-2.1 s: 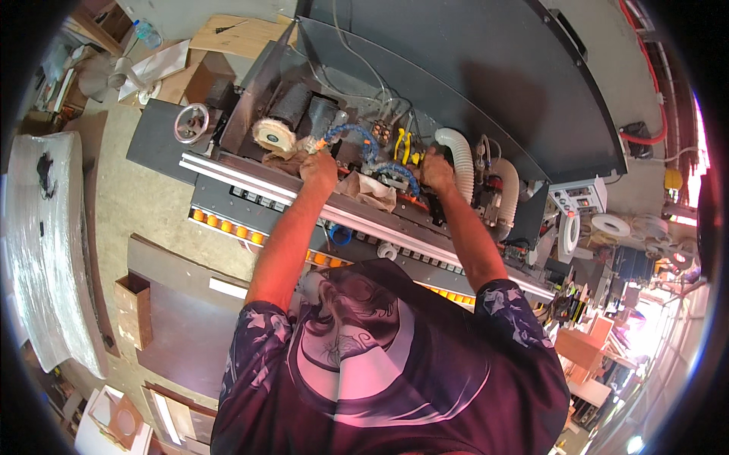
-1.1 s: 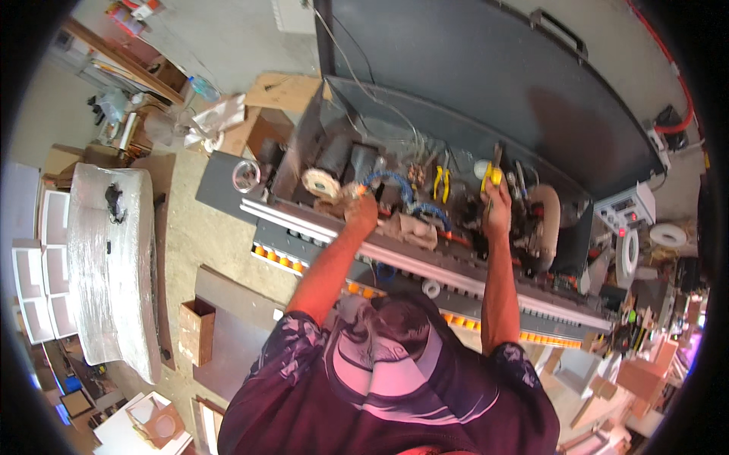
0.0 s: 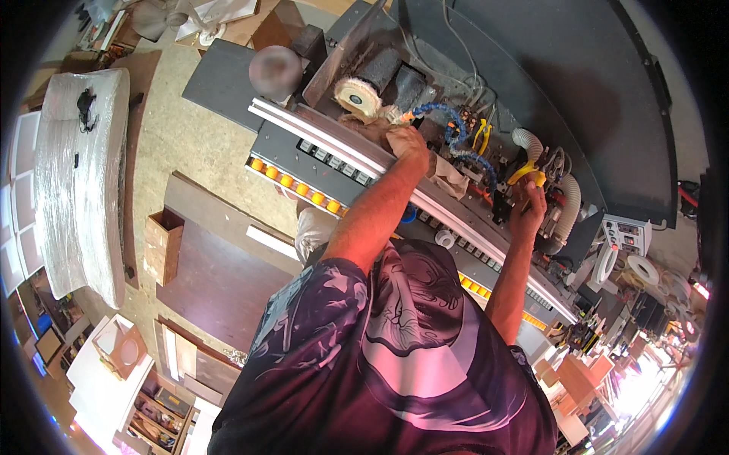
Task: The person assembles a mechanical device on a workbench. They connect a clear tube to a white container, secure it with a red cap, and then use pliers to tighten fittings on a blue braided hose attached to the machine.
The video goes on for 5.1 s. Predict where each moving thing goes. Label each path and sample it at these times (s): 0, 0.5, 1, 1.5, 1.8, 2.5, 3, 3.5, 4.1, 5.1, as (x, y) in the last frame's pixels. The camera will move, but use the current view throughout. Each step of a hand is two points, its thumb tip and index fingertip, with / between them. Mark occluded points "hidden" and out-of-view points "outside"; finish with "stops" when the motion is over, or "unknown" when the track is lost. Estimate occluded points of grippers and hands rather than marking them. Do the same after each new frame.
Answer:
yellow-handled combination pliers: (530, 172) (524, 165) (500, 134) (496, 129) (496, 133) (492, 127) (500, 133) (514, 135) (498, 143) hidden
left hand: (413, 156)/(402, 131) (412, 152)/(403, 140) (460, 113)/(465, 111) (462, 120)/(483, 127) (467, 119)/(487, 127) (466, 119)/(490, 129) (468, 118)/(491, 129) (462, 116)/(489, 121) (454, 124)/(481, 119) (459, 114)/(490, 110)
right hand: (533, 185)/(530, 174) (525, 168)/(517, 159) (498, 148)/(507, 153) (500, 142)/(505, 150) (498, 130)/(499, 151) (502, 130)/(494, 149) (507, 143)/(505, 155) (522, 146)/(528, 133) (495, 151)/(508, 147) (483, 125)/(485, 130)

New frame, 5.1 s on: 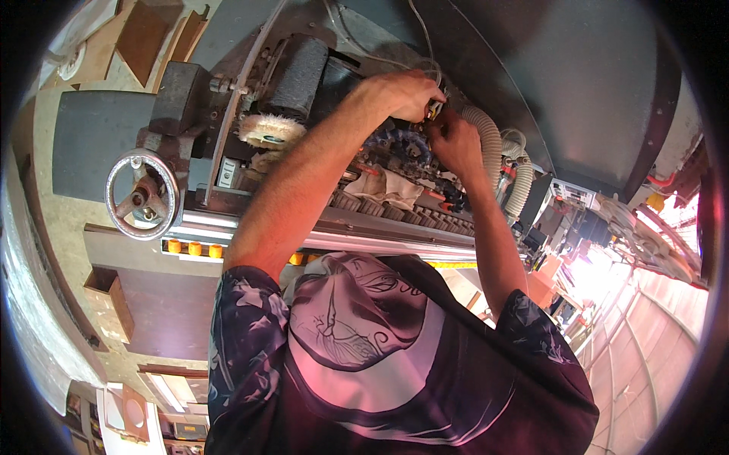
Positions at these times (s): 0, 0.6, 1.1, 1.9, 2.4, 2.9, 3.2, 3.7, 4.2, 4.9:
right hand: (437, 121)/(438, 124) (441, 127)/(440, 126) (436, 126)/(438, 126) (430, 129)/(435, 132) (427, 121)/(433, 126) (427, 125)/(434, 123) (431, 125)/(432, 124) (424, 120)/(435, 131) (447, 132)/(440, 128) (436, 127)/(438, 127)

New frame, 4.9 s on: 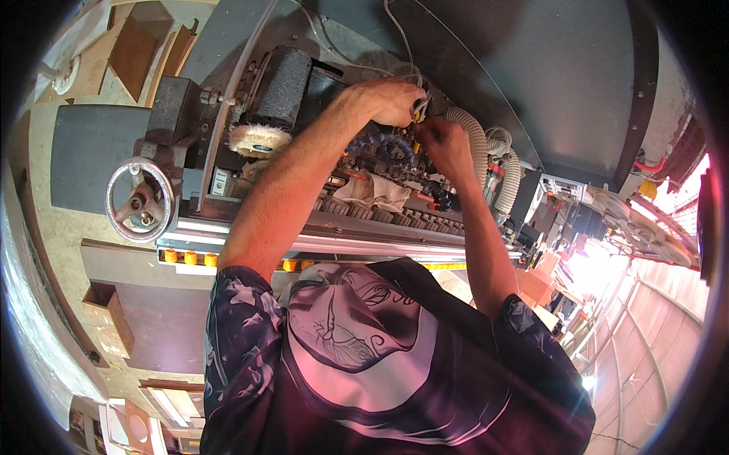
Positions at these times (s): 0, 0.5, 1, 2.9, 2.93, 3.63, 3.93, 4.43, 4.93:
left hand: (394, 118)/(421, 96) (395, 120)/(419, 96) (393, 119)/(420, 96) (395, 117)/(416, 103) (395, 117)/(417, 103) (399, 110)/(416, 100) (394, 110)/(415, 100) (391, 118)/(413, 113) (381, 127)/(409, 123)
right hand: (420, 129)/(422, 129) (419, 128)/(420, 126) (426, 137)/(420, 129) (422, 131)/(416, 124) (422, 132)/(416, 126) (413, 131)/(416, 131) (412, 132)/(414, 131) (425, 124)/(434, 127) (429, 147)/(439, 143)

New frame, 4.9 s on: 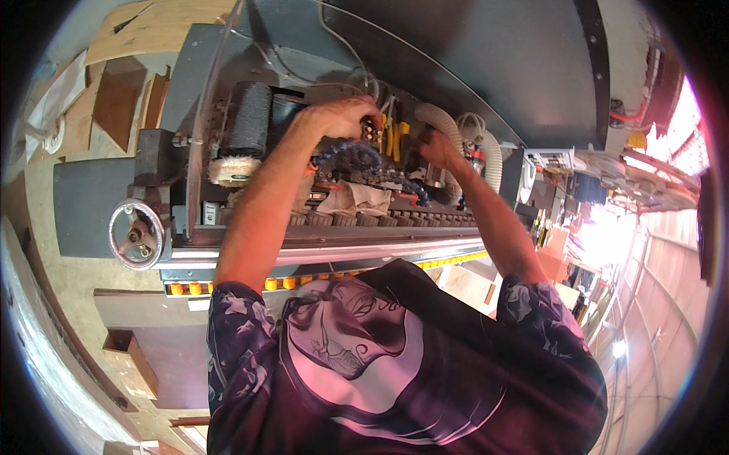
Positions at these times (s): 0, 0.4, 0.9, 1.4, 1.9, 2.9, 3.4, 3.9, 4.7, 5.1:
yellow-handled combination pliers: (398, 133) (403, 134) (467, 112) (425, 145) (405, 138) (397, 136) (396, 132) (394, 128) (402, 119) (419, 130)
left hand: (350, 137)/(377, 128) (355, 155)/(378, 128) (351, 142)/(372, 124) (349, 136)/(373, 121) (352, 133)/(373, 119) (363, 130)/(379, 121) (354, 135)/(379, 122) (354, 133)/(374, 117) (374, 136)/(375, 125) (315, 198)/(297, 186)
right hand: (406, 147)/(416, 141) (400, 137)/(402, 138) (457, 135)/(449, 132) (431, 160)/(436, 148) (433, 150)/(432, 127) (428, 141)/(430, 129) (420, 137)/(426, 132) (418, 136)/(420, 129) (386, 130)/(394, 127) (435, 219)/(435, 221)

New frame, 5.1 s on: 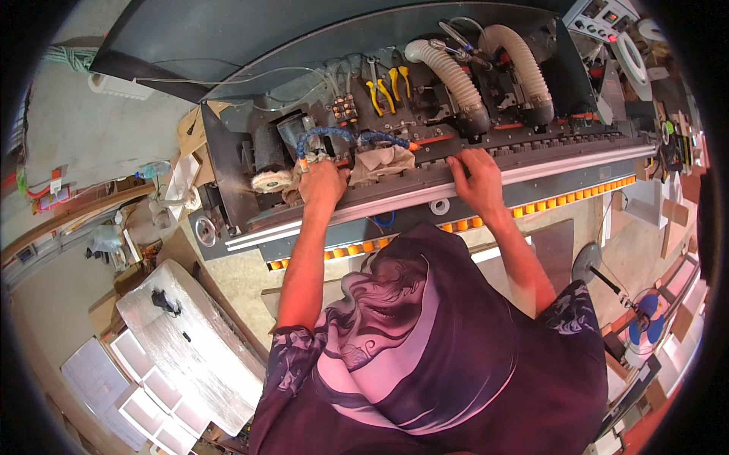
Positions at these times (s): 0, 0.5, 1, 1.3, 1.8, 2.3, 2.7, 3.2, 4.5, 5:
left hand: (347, 176)/(332, 172) (343, 179)/(324, 169) (340, 174)/(324, 167) (340, 175)/(327, 169) (332, 170)/(325, 167) (337, 175)/(327, 166) (338, 174)/(325, 167) (339, 176)/(326, 168) (342, 171)/(335, 167) (337, 170)/(333, 167)
right hand: (455, 154)/(460, 156) (482, 145)/(490, 155) (482, 145)/(489, 155) (481, 144)/(489, 154) (481, 144)/(489, 153) (452, 155)/(448, 152) (455, 154)/(431, 147) (470, 148)/(455, 143) (456, 156)/(437, 148) (456, 156)/(435, 148)

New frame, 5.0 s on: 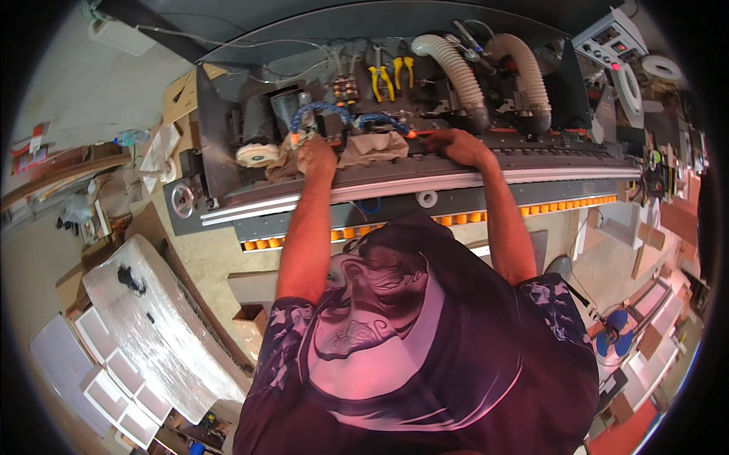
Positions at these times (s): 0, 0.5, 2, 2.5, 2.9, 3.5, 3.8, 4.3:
right hand: (450, 153)/(430, 143) (448, 152)/(432, 144) (451, 151)/(433, 141) (450, 151)/(433, 142) (450, 150)/(435, 142) (450, 150)/(447, 145) (452, 149)/(446, 144) (458, 149)/(439, 140)

